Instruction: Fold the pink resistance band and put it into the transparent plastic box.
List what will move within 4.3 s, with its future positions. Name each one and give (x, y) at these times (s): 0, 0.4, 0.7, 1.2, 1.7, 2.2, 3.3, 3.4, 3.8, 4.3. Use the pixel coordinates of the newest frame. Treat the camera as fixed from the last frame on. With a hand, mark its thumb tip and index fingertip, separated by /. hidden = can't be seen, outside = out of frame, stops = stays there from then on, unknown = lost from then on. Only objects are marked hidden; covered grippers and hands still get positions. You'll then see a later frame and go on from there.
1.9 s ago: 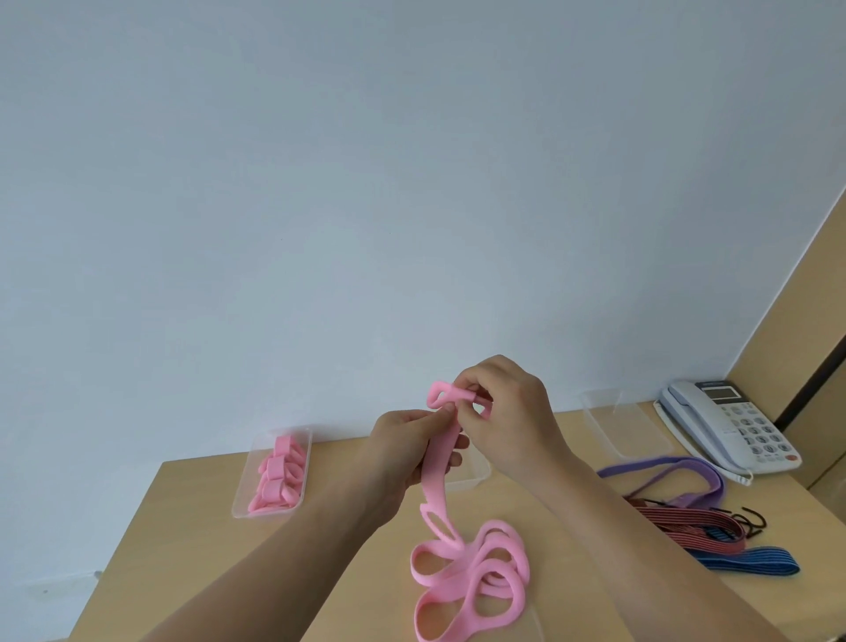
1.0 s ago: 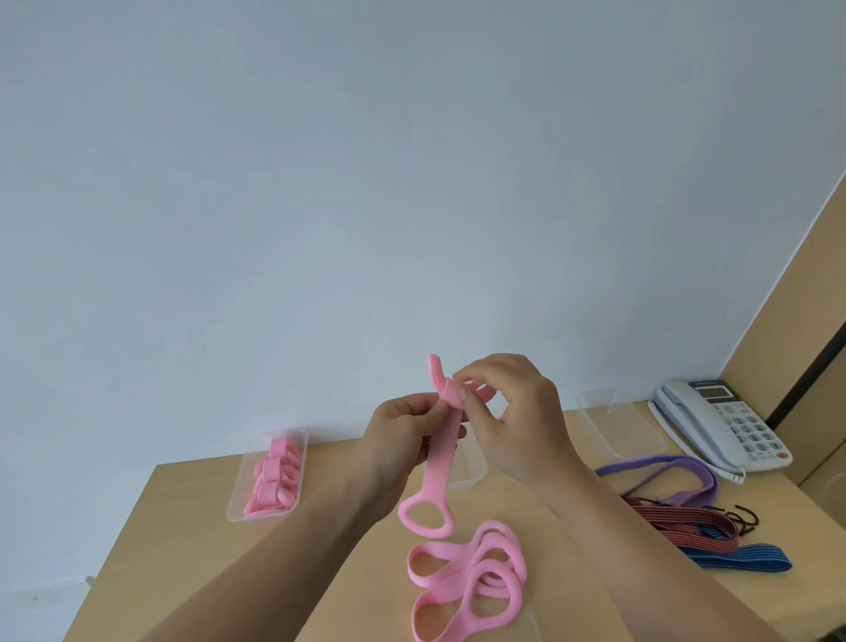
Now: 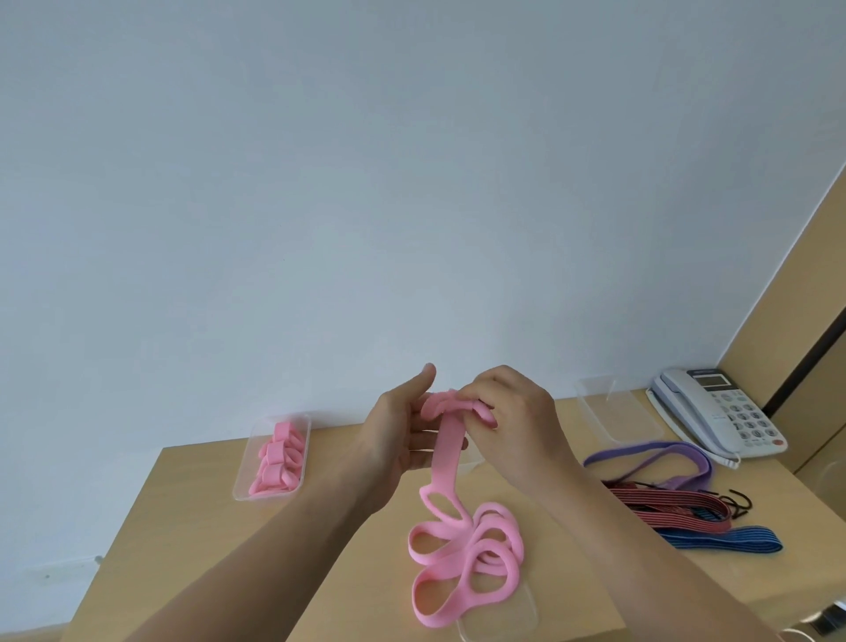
pink resistance band: (448, 443) (446, 444) (445, 431) (451, 419) (451, 425) (456, 429) (456, 423) stops
left hand: (437, 372)/(463, 410) (450, 406)/(467, 403) (445, 401)/(467, 397) (449, 386)/(464, 380) (462, 397)/(448, 374) (461, 392)/(467, 418) (456, 396)/(470, 400) (459, 396)/(472, 399) (458, 388)/(475, 394) (456, 379)/(479, 404)
right hand: (465, 408)/(454, 400) (469, 398)/(455, 394) (477, 394)/(467, 400) (480, 386)/(471, 387) (474, 388)/(463, 379) (480, 384)/(473, 372) (469, 398)/(472, 383) (468, 398)/(472, 381) (469, 400)/(473, 381) (473, 406)/(466, 392)

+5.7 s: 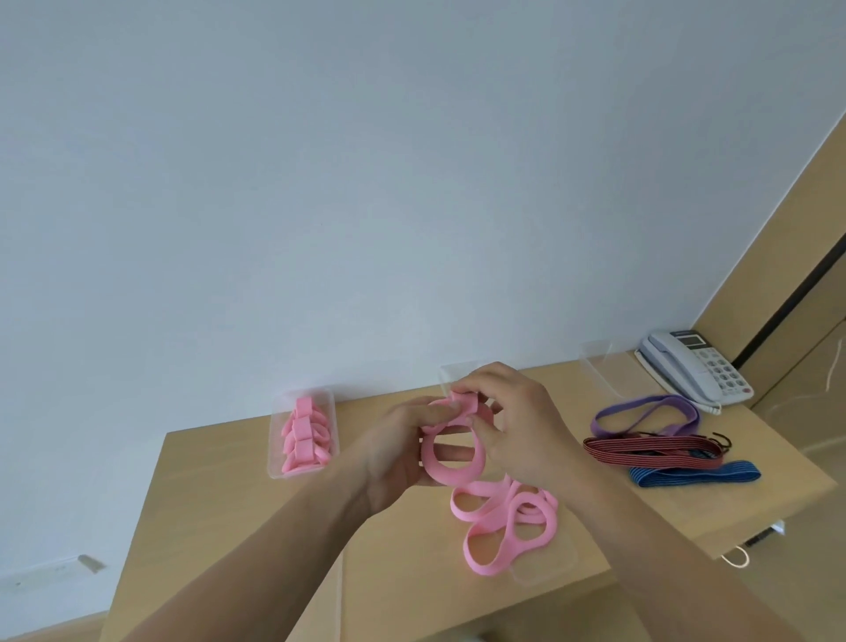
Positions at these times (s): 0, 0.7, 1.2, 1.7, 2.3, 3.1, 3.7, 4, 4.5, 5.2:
pink resistance band: (455, 430) (456, 415) (456, 395) (451, 401) (463, 393) stops
pink resistance band: (509, 536) (509, 536) (509, 536) (509, 536) (509, 536) (503, 509) (552, 390) (579, 384) (590, 363) (611, 369)
left hand: (460, 409)/(474, 408) (459, 375)/(466, 382) (451, 396)/(447, 396) (447, 399)/(449, 397) (461, 439)/(457, 432) (496, 489)/(491, 465) (560, 333)/(564, 330) (597, 330)/(586, 306) (605, 316)/(581, 291) (614, 319)/(595, 308)
right hand: (474, 415)/(451, 394) (469, 415)/(471, 394) (471, 387)/(468, 373) (464, 382)/(471, 393) (509, 436)/(510, 425) (529, 469)/(532, 463) (615, 310)/(612, 305) (608, 314)/(607, 308) (618, 307)/(620, 313) (619, 316)/(615, 307)

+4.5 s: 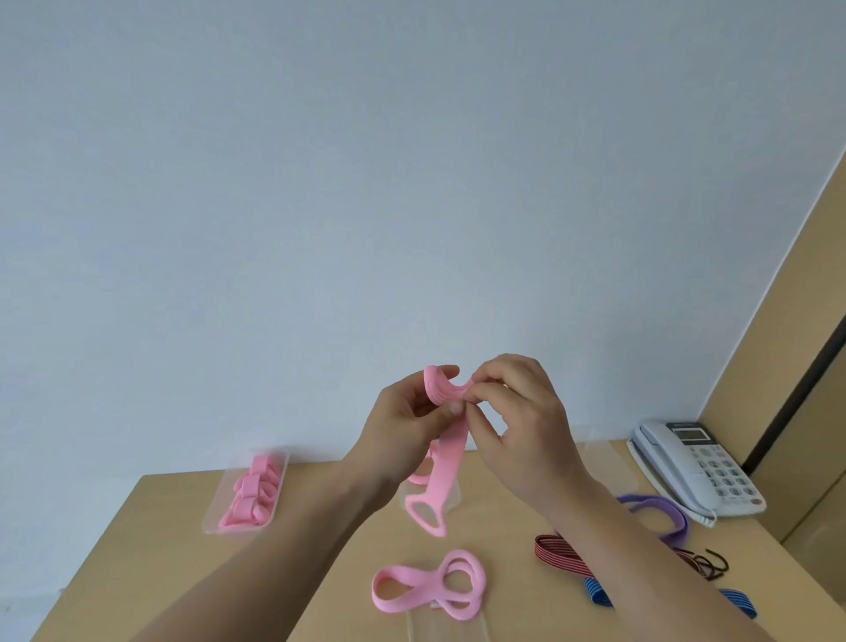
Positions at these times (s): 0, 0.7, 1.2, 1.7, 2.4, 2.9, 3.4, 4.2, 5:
pink resistance band: (447, 447) (472, 457) (486, 488) (480, 466) (474, 474) (470, 472) (474, 469) (477, 464) (475, 475)
left hand: (458, 401)/(456, 374) (475, 404)/(472, 392) (482, 389)/(491, 417) (473, 450)/(488, 417) (483, 428)/(468, 390) (489, 422)/(492, 451) (486, 426)/(494, 450) (479, 435)/(500, 449) (477, 445)/(497, 460)
right hand: (480, 393)/(478, 399) (486, 402)/(479, 393) (501, 408)/(497, 419) (498, 434)/(481, 432) (495, 425)/(489, 422) (504, 414)/(502, 405) (514, 417)/(502, 405) (502, 430)/(494, 415) (494, 448)/(488, 450)

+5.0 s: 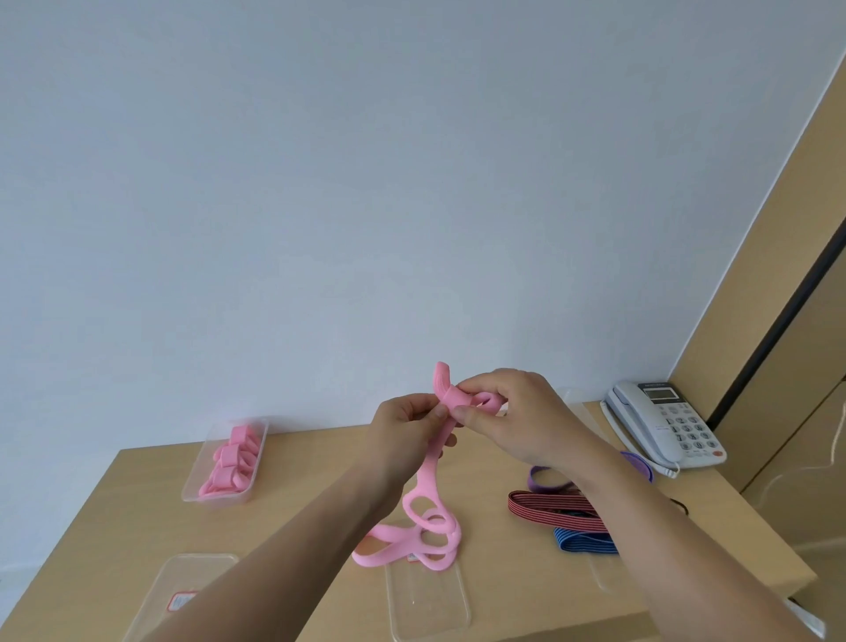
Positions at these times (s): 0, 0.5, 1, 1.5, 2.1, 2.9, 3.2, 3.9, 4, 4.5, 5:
pink resistance band: (442, 434) (448, 449) (445, 448) (443, 446) (443, 449) (443, 442) (437, 442) (388, 459) (377, 457) (346, 494) (361, 446)
left hand: (443, 405)/(462, 418) (461, 412)/(466, 432) (445, 382)/(474, 410) (450, 414)/(469, 423) (454, 416)/(458, 441) (448, 401)/(462, 417) (437, 413)/(449, 411) (380, 409)/(408, 449) (360, 410)/(398, 445) (336, 429)/(373, 467) (357, 393)/(378, 425)
right hand: (458, 406)/(452, 409) (463, 399)/(468, 405) (460, 415)/(452, 405) (461, 411)/(447, 413) (468, 413)/(462, 407) (470, 423)/(453, 403) (464, 411)/(448, 392) (405, 432)/(399, 422) (395, 431)/(391, 421) (361, 476)/(350, 469) (374, 431)/(360, 420)

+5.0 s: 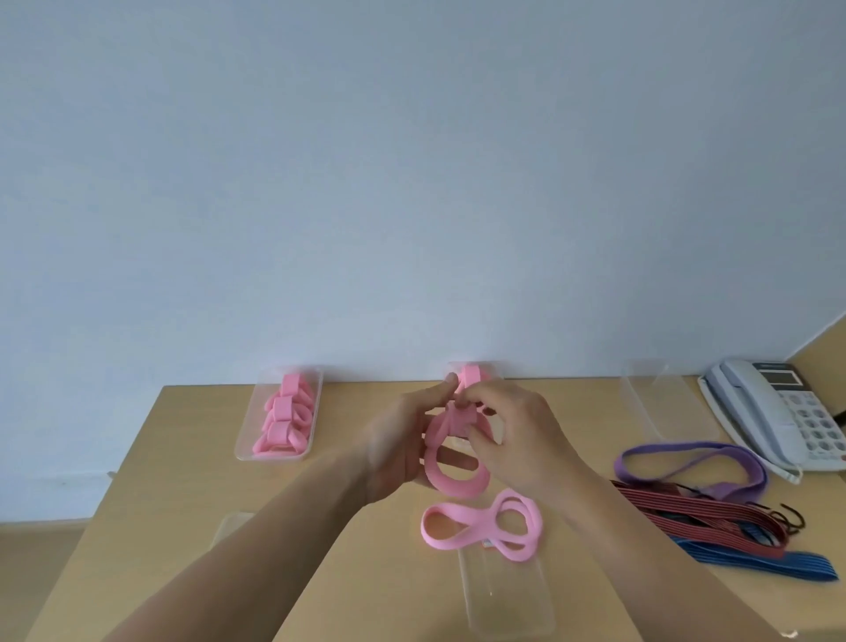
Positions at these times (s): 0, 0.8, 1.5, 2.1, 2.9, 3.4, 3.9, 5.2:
pink resistance band: (457, 439) (471, 423) (457, 426) (460, 423) (471, 418) stops
pink resistance band: (484, 526) (484, 526) (484, 526) (484, 526) (484, 526) (488, 516) (514, 506) (603, 499)
left hand: (461, 379)/(482, 417) (454, 376)/(452, 391) (447, 412)/(444, 403) (448, 412)/(442, 406) (441, 443)/(436, 435) (467, 505)/(471, 481) (515, 467)/(536, 462) (636, 396)/(639, 400)
right hand: (474, 422)/(458, 407) (492, 417)/(494, 412) (477, 416)/(474, 410) (477, 392)/(474, 395) (509, 440)/(513, 435) (511, 488)/(518, 488) (586, 442)/(578, 429) (668, 401)/(655, 400)

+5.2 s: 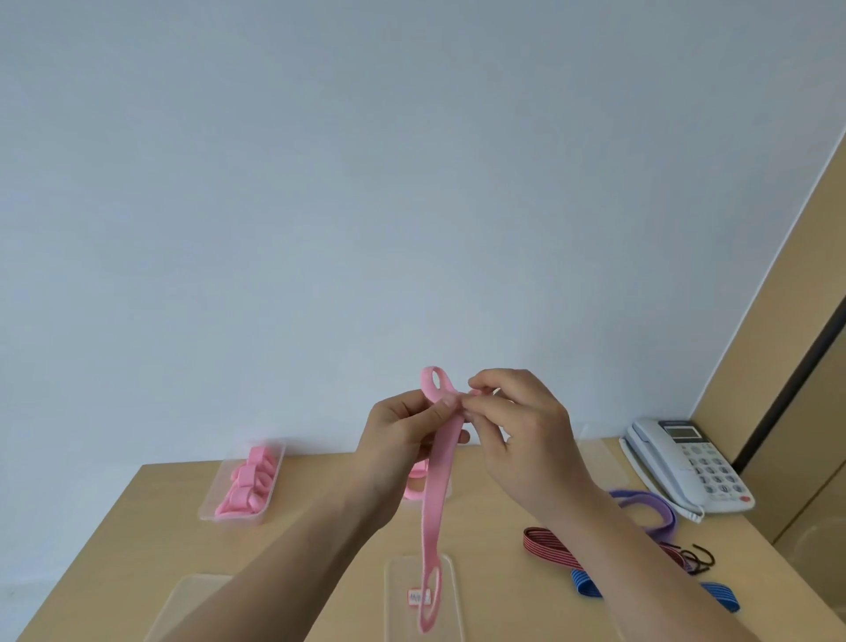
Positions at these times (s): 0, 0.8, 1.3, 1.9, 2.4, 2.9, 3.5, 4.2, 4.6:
pink resistance band: (439, 470) (455, 493) (463, 464) (453, 472) (447, 487) (454, 464) (453, 470) (461, 484) (464, 484)
left hand: (452, 397)/(466, 407) (476, 421)/(476, 434) (458, 414)/(480, 424) (464, 423)/(451, 405) (457, 416)/(470, 444) (460, 433)/(474, 441) (466, 434)/(484, 436) (449, 431)/(475, 444) (463, 421)/(492, 442)
right hand: (481, 405)/(468, 402) (488, 419)/(486, 416) (483, 428)/(478, 430) (477, 414)/(471, 417) (482, 419)/(473, 408) (483, 415)/(479, 427) (478, 427)/(470, 417) (490, 435)/(487, 433) (487, 438)/(477, 429)

